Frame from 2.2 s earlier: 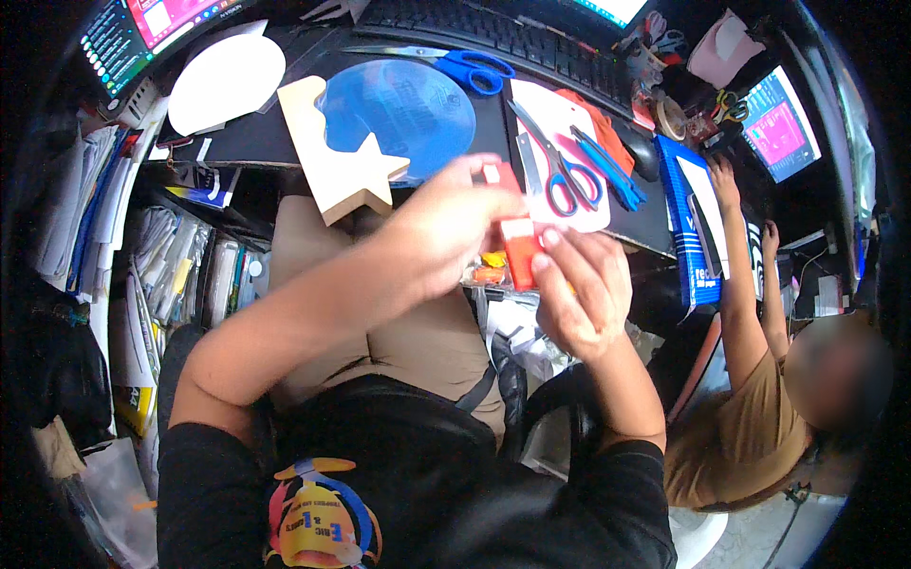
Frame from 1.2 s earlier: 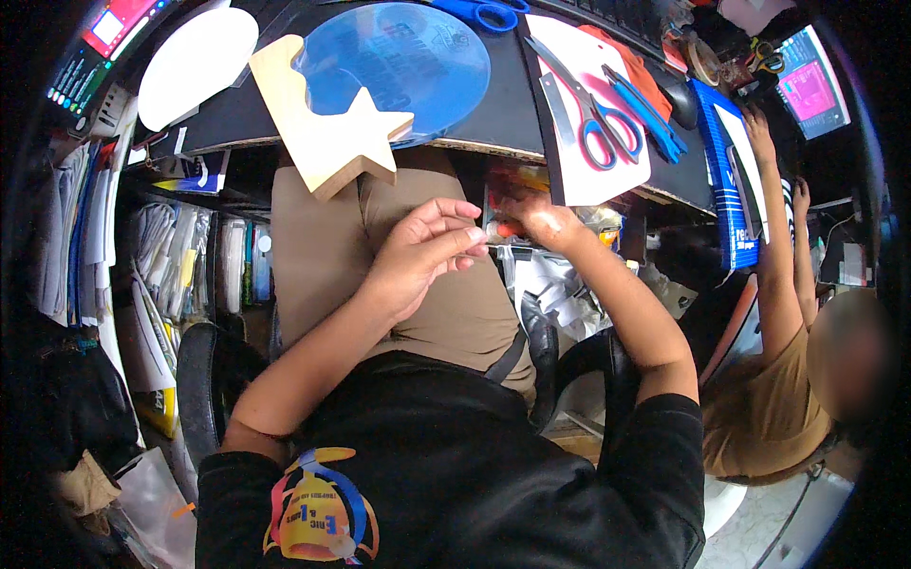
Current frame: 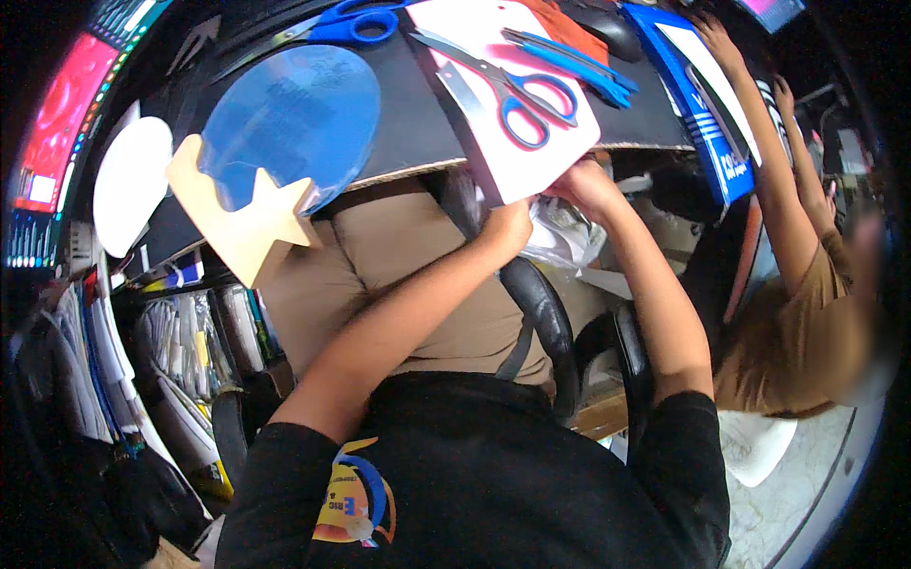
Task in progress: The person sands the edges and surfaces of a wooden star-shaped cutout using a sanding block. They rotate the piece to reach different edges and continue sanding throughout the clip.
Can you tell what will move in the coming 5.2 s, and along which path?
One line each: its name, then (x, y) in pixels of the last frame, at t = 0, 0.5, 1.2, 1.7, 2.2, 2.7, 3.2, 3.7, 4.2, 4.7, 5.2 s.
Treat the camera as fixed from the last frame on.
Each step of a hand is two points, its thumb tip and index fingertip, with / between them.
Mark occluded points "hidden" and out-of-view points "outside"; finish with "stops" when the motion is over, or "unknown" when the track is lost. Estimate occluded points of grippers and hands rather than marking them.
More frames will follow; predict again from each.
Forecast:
wooden star trophy with blue acrylic disc: (265, 159) (265, 159) (265, 159) (265, 159) (265, 159) (277, 179) (291, 186) (283, 185) (278, 190) (271, 191) (266, 192)
silver cutter blade: (463, 94) (463, 94) (463, 94) (463, 94) (463, 94) (454, 100) (484, 102) (225, 190) (230, 210) stops
left hand: (523, 202)/(531, 193) (555, 206)/(557, 181) (245, 236)/(243, 197) (248, 188)/(243, 168) (218, 221)/(181, 213) (270, 257)/(210, 228) (261, 272)/(226, 218) (231, 288)/(226, 215) (232, 299)/(220, 212) (229, 306)/(214, 209) (230, 325)/(208, 214)
right hand: (541, 173)/(532, 163) (514, 281)/(503, 261) (373, 171)/(346, 155) (442, 75)/(429, 65) (502, 80)/(501, 64) (481, 123)/(485, 93) (509, 128)/(506, 104) (265, 173)/(247, 175) (274, 197)/(249, 199) stops

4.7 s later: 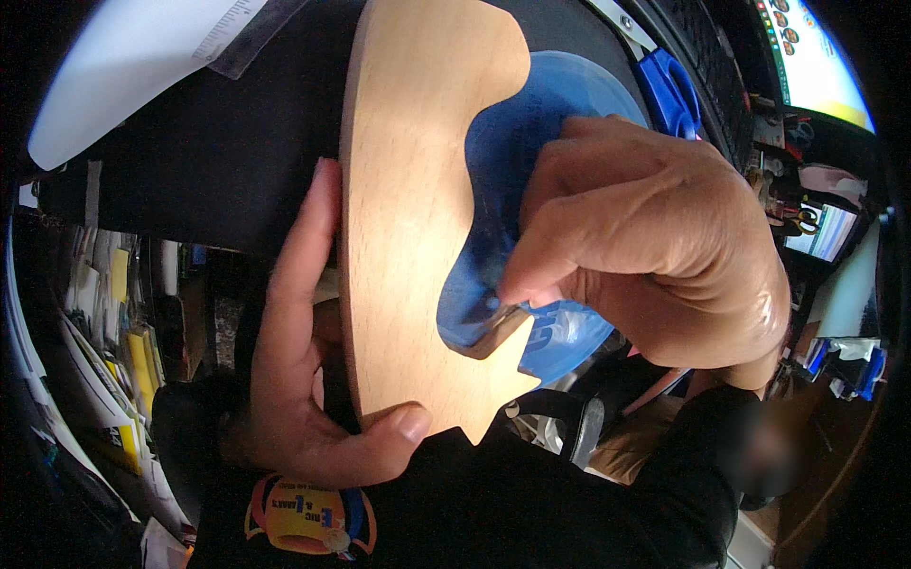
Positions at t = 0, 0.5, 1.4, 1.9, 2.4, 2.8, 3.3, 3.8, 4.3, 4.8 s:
silver cutter blade: (504, 313) (495, 317) (503, 318) (495, 314) (503, 304) (504, 302) (521, 303) (532, 311) (538, 320) (528, 326)
left hand: (416, 453)/(332, 170) (405, 474)/(316, 177) (397, 435)/(276, 189) (394, 433)/(272, 192) (391, 432)/(247, 224) (395, 435)/(246, 232) (397, 431)/(252, 243) (403, 435)/(251, 251) unknown
right hand: (526, 288)/(512, 288) (534, 299)/(514, 291) (500, 314)/(492, 299) (552, 295)/(517, 295) (567, 315)/(521, 308) (581, 310)/(536, 313) (567, 309)/(541, 311) (568, 317)/(551, 314) (560, 326)/(557, 316) (562, 337)/(554, 327)

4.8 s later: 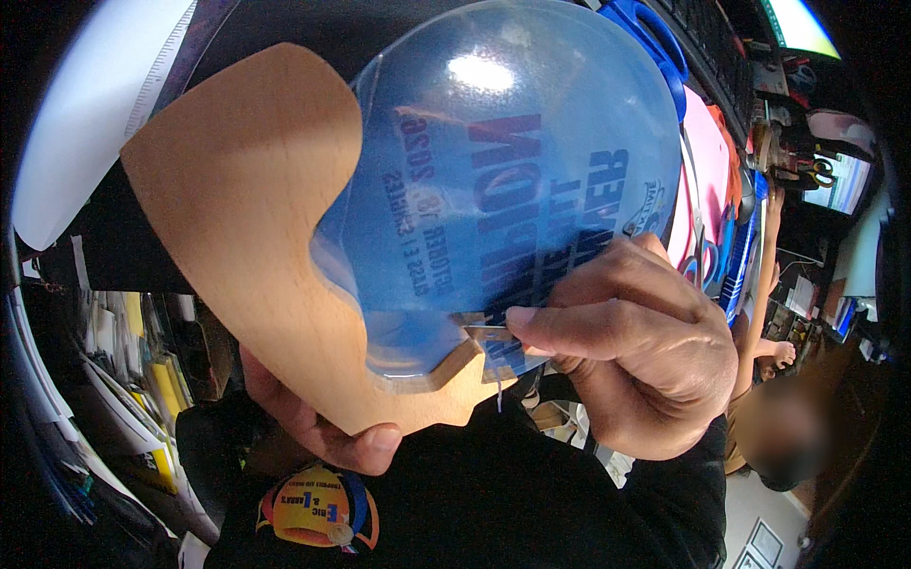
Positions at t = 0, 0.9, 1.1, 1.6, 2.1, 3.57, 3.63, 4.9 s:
silver cutter blade: (492, 331) (496, 333) (493, 329) (450, 337) (441, 337) (464, 345) (463, 341) (500, 319)
right hand: (539, 338)/(516, 332) (544, 332)/(518, 320) (553, 339)/(520, 332) (519, 382)/(467, 338) (495, 371)/(453, 338) (522, 368)/(470, 327) (526, 377)/(481, 335) (583, 344)/(524, 319)

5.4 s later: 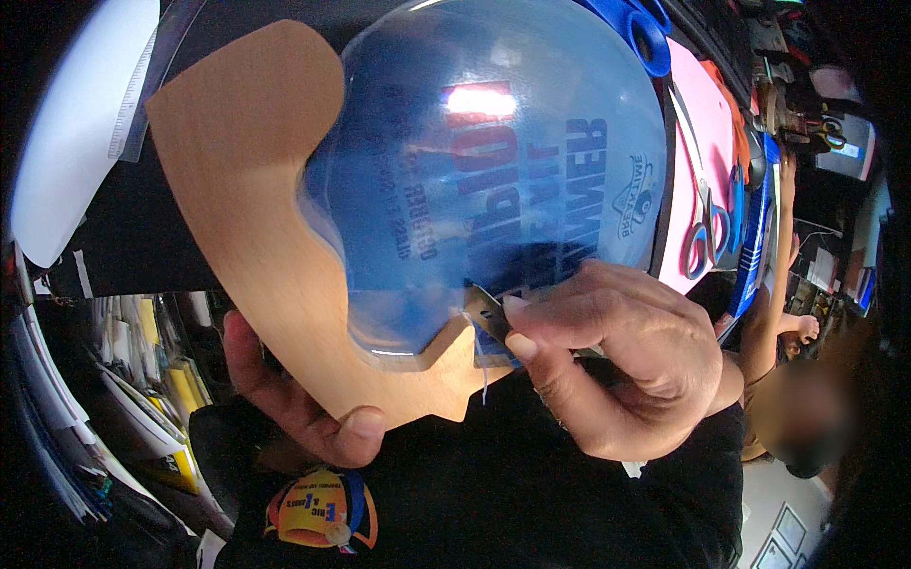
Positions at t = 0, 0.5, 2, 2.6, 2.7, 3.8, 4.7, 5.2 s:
wooden star trophy with blue acrylic disc: hidden (391, 212) (529, 320) (486, 316) (449, 267) (385, 254) (330, 286) (345, 289)
silver cutter blade: (492, 319) (484, 319) (569, 210) (598, 208) (654, 168) hidden hidden hidden
right hand: (530, 338)/(517, 329) (528, 341)/(526, 328) (654, 248)/(638, 207) (641, 225)/(631, 188) (683, 178)/(689, 134) (479, 256)/(534, 237) (467, 300)/(475, 253) (455, 267)/(511, 223)

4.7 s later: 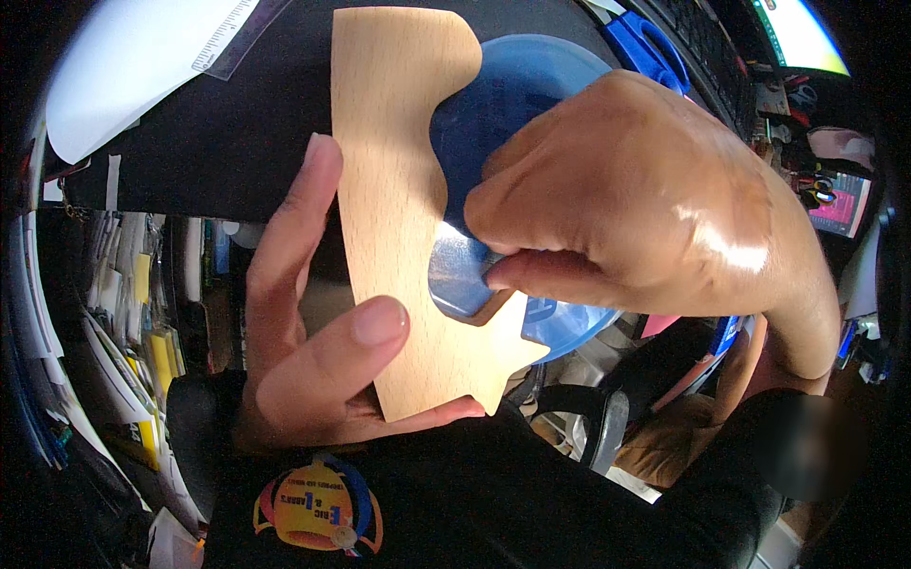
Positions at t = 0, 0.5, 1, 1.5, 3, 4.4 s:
wooden star trophy with blue acrylic disc: (463, 211) (468, 211) (501, 223) (501, 223) (485, 211) (464, 195)
left hand: (487, 389)/(362, 287) (487, 401)/(360, 244) (476, 404)/(360, 238) (464, 401)/(344, 217) (470, 405)/(245, 179) (441, 351)/(377, 197)
right hand: (513, 279)/(529, 238) (512, 246)/(564, 216) (525, 275)/(578, 284) (521, 270)/(556, 283) (562, 320)/(568, 301) (531, 346)/(544, 334)

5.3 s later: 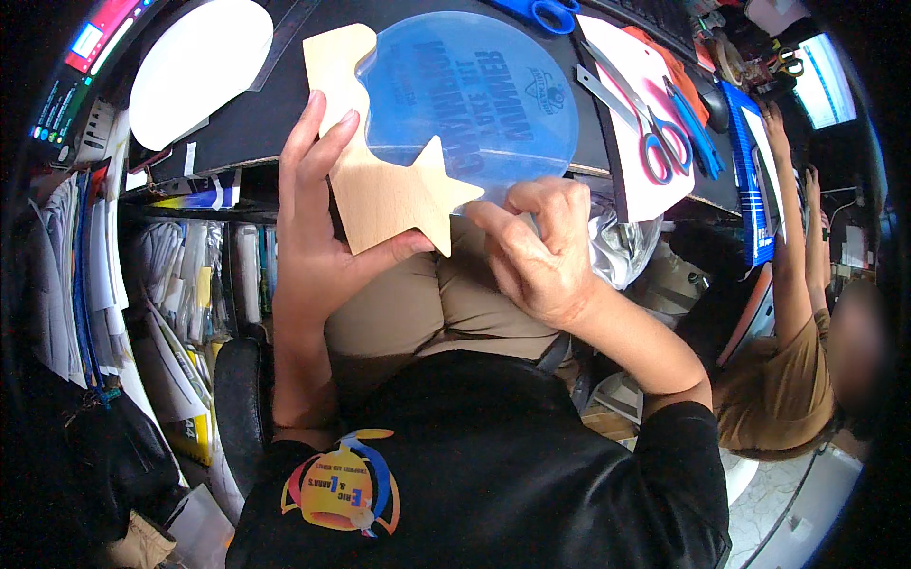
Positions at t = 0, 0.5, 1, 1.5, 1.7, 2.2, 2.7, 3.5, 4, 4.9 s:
wooden star trophy with blue acrylic disc: (417, 131) (419, 132) (415, 127) (414, 132) (422, 147) (417, 155) (420, 156) (417, 157) stops
right hand: (489, 240)/(470, 215) (425, 458)/(362, 488) (385, 476)/(357, 475) (492, 129)/(467, 113) (612, 81)/(616, 72) (430, 159)/(435, 143) (395, 176)/(420, 151) (388, 169)/(410, 147) (388, 168)/(420, 174) (391, 183)/(404, 159)

